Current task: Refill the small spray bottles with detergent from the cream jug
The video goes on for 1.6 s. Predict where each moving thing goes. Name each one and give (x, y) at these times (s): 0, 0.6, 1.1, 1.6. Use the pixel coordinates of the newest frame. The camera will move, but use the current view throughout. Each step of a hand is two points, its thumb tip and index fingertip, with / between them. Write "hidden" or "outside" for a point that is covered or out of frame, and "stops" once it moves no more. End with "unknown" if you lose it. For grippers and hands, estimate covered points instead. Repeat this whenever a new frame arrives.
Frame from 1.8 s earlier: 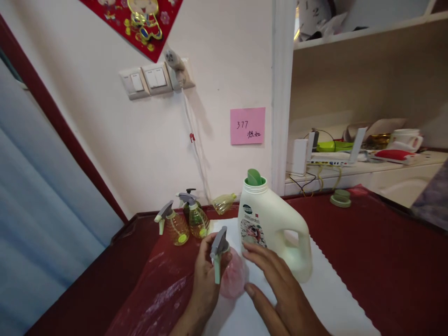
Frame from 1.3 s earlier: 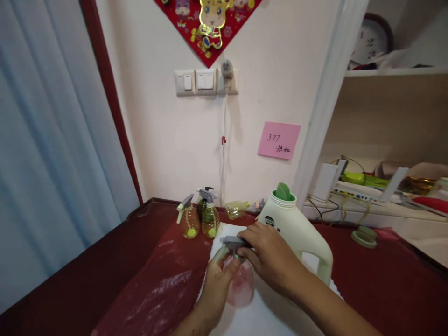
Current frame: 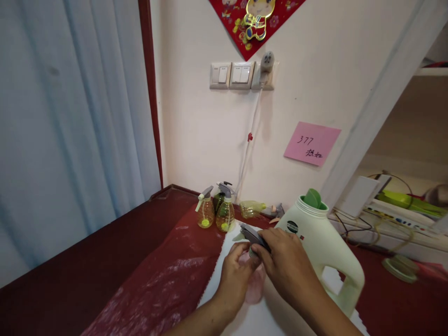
left hand: (262, 253)/(260, 246) (264, 253)/(256, 243) (266, 254)/(257, 239) (242, 255)/(245, 245)
right hand: (257, 244)/(258, 250) (257, 245)/(258, 248) (256, 245)/(257, 249) (257, 262)/(258, 232)

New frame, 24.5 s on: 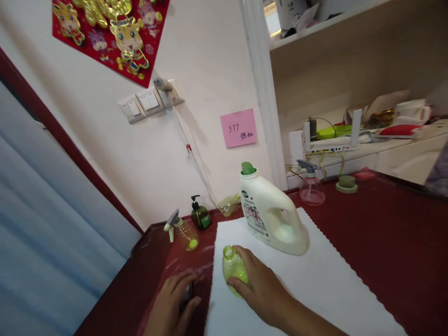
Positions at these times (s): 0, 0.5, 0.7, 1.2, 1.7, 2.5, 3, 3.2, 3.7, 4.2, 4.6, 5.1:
yellow-green ribbed bottle: (234, 269) (234, 267) (234, 266) (233, 265) (233, 266) (236, 266) (237, 266) (237, 266) (241, 273) (238, 275) stops
grey and pale green spray head with tube: (187, 293) (181, 267) (178, 254) (169, 213) (180, 213) (219, 238) (222, 238) (222, 237) (224, 237) (222, 243) (216, 246) (220, 241)
right hand: (234, 279)/(232, 249) (233, 281)/(232, 248) (233, 280)/(232, 247) (233, 283)/(231, 248) (232, 282)/(231, 247) (231, 281)/(232, 246) (233, 280)/(232, 246) (233, 281)/(232, 246) (237, 245)/(226, 222) (221, 247)/(224, 242) (221, 251)/(221, 245) (221, 247)/(226, 243)

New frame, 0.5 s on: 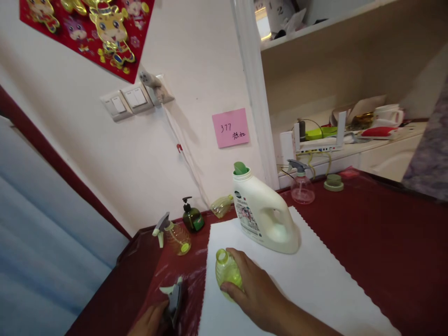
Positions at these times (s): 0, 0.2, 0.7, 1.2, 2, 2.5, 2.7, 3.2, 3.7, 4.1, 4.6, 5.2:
yellow-green ribbed bottle: (227, 271) (228, 270) (227, 269) (227, 270) (230, 269) (231, 270) (231, 270) (234, 277) (232, 280) stops
grey and pale green spray head with tube: (171, 275) (167, 262) (156, 218) (169, 218) (212, 241) (214, 241) (215, 241) (217, 241) (215, 247) (208, 250) (213, 245) (214, 245)
right hand: (227, 286)/(225, 251) (227, 286)/(225, 250) (227, 288)/(224, 251) (226, 288)/(225, 251) (225, 286)/(225, 249) (226, 285)/(225, 249) (227, 286)/(225, 249) (230, 248)/(218, 225) (213, 252)/(216, 246) (213, 256)/(213, 249) (214, 251)/(219, 247) (215, 252)/(220, 247)

